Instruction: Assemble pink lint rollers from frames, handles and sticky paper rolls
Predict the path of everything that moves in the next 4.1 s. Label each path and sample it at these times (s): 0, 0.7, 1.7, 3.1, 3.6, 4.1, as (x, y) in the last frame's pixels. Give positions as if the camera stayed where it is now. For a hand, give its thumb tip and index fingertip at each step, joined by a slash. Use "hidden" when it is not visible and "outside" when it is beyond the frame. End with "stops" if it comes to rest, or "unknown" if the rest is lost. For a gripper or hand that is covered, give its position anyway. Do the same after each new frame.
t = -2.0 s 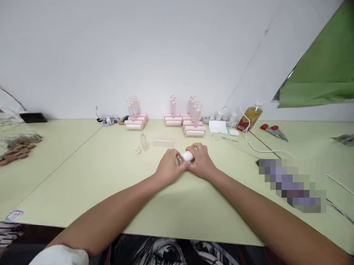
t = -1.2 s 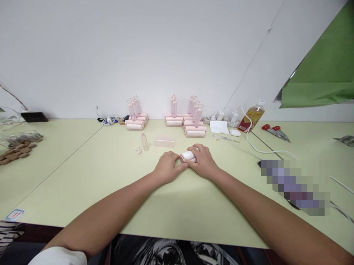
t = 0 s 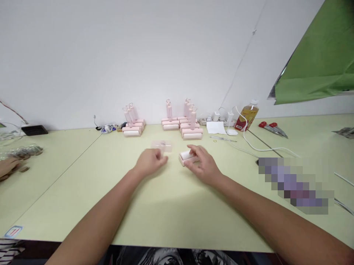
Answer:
clear tube handle: (161, 149) (186, 173) (188, 178) (186, 160) (177, 158) (180, 161)
pink heart-loop end cap: hidden (164, 169) (170, 176) hidden hidden hidden
left hand: (166, 157)/(158, 163) (171, 148)/(164, 158) (177, 152)/(171, 165) (180, 165)/(179, 163) (181, 164)/(176, 164) (180, 164)/(178, 167)
right hand: (185, 162)/(186, 149) (186, 176)/(181, 170) (183, 182)/(178, 178) (188, 166)/(185, 156) (190, 165)/(193, 157) (190, 158)/(189, 158)

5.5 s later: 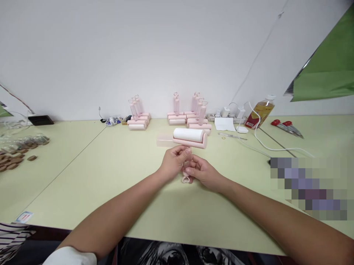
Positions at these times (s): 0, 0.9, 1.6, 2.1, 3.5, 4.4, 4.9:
pink lint roller head with white roll: (190, 138) (185, 143) (180, 147) (182, 146) (179, 148) stops
clear tube handle: (187, 160) (195, 163) (193, 165) (193, 165) (192, 167) stops
pink heart-loop end cap: (186, 178) (205, 179) (205, 181) (205, 183) (206, 186) stops
translucent pink roller cover: (165, 141) (164, 134) (171, 136) (173, 136) (170, 138) (165, 131) (170, 136)
left hand: (192, 149)/(191, 156) (160, 135)/(159, 138) (168, 140)/(169, 138) (170, 143)/(171, 138) (167, 143)/(169, 137) (159, 135)/(161, 131) (162, 140)/(165, 135)
right hand: (186, 169)/(183, 163) (193, 163)/(189, 163) (192, 167)/(187, 167) (192, 169)/(187, 168) (191, 171)/(185, 169) (198, 173)/(184, 171) (196, 175)/(184, 171)

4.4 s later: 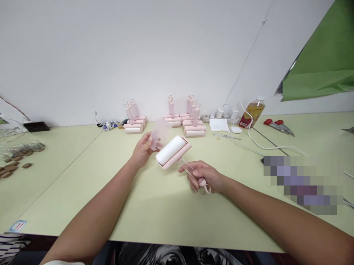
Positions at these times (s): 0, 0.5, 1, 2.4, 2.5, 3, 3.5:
pink lint roller head with white roll: (173, 152) (172, 152) (172, 152) (174, 151) (174, 151) (170, 152) (132, 132)
clear tube handle: (191, 170) (189, 170) (188, 170) (189, 168) (188, 168) (177, 159) (125, 126)
pink heart-loop end cap: (205, 185) (203, 185) (200, 186) (201, 182) (201, 182) (184, 164) hidden
translucent pink roller cover: (159, 133) (165, 138) (166, 139) (170, 146) (171, 146) (169, 149) (133, 135)
left hand: (154, 138)/(157, 134) (156, 143)/(160, 137) (157, 143)/(161, 136) (167, 151)/(172, 140) (171, 155)/(172, 140) (167, 160)/(170, 147) (134, 137)/(130, 137)
right hand: (193, 174)/(180, 172) (191, 176)/(179, 172) (188, 175)/(179, 171) (188, 165)/(180, 169) (186, 164)/(180, 169) (189, 159)/(180, 167) (187, 161)/(179, 167)

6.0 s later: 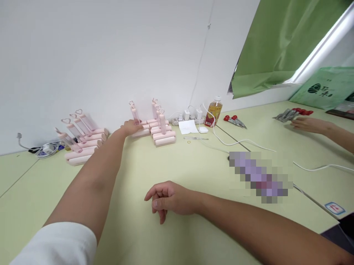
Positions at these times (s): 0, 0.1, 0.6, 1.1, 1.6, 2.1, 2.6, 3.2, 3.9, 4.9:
pink lint roller with clear handle: (139, 127) (139, 126) (134, 144) (141, 189) (119, 184) (123, 180) (101, 182) (121, 182) (124, 180) (142, 154)
pink lint roller with clear handle: (141, 132) (140, 132) (136, 154) (137, 223) (137, 207) (155, 190) (156, 193) (139, 230) stops
translucent pink roller cover: hidden hidden hidden hidden (129, 179) (133, 175) (108, 172) (124, 173) (123, 173) (121, 167)
left hand: (143, 127)/(140, 123) (142, 128)/(140, 124) (135, 146)/(136, 146) (144, 191)/(149, 177) (121, 175)/(120, 170) (128, 184)/(121, 162) (118, 173)/(102, 158) (133, 174)/(125, 160) (129, 172)/(122, 160) (109, 177)/(113, 164)
right hand: (151, 207)/(147, 203) (151, 207)/(147, 203) (152, 198)/(149, 196) (157, 192)/(152, 183) (165, 177)/(164, 172) (176, 161)/(174, 156) (175, 161)/(173, 158) (169, 168)/(163, 163) (172, 168)/(169, 169) (179, 159)/(182, 154)

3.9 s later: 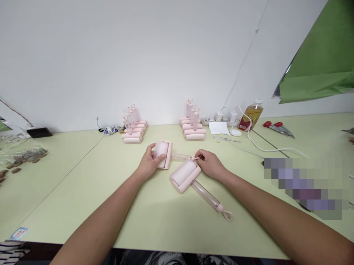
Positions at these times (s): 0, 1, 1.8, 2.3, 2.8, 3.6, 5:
pink lint roller with clear handle: (164, 155) (177, 141) (169, 147) (175, 168) (180, 165) (183, 168) (181, 170)
white sticky paper roll: hidden hidden (162, 144) (176, 160) (179, 157) (183, 159) (182, 162)
left hand: (165, 154)/(158, 145) (148, 156)/(151, 147) (165, 152)/(164, 148) (164, 154)/(168, 158) (168, 155)/(167, 158) (171, 158)/(168, 157) (172, 158)/(165, 162)
right hand: (199, 160)/(196, 160) (207, 153)/(211, 150) (199, 159)/(201, 158) (199, 162)/(194, 156) (193, 165)/(194, 157) (194, 163)/(198, 162) (193, 161)/(197, 162)

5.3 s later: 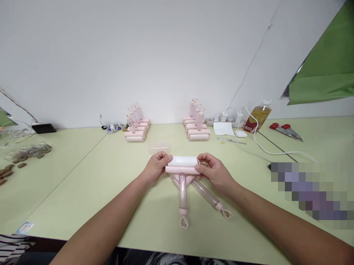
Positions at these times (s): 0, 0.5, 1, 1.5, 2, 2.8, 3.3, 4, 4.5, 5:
pink lint roller with clear handle: (183, 170) (184, 172) (184, 173) (180, 174) (173, 163) (181, 184) stops
pink lint roller with clear handle: (184, 180) (184, 180) (184, 180) (184, 180) (188, 165) (205, 148) stops
white sticky paper roll: (183, 161) (184, 163) (185, 162) (182, 160) (173, 152) (182, 165) (181, 164) (184, 163) stops
left hand: (173, 155)/(167, 161) (176, 162)/(168, 162) (177, 159)/(168, 162) (175, 158)/(174, 158) (165, 152)/(167, 151) (173, 162)/(174, 160) (170, 165)/(174, 159) (171, 163)/(175, 158) stops
right hand: (195, 166)/(198, 162) (195, 163)/(200, 166) (195, 158)/(203, 167) (195, 159)/(198, 167) (198, 176)/(196, 172) (194, 171)/(189, 160) (193, 164)/(190, 159) (195, 159)/(195, 164) stops

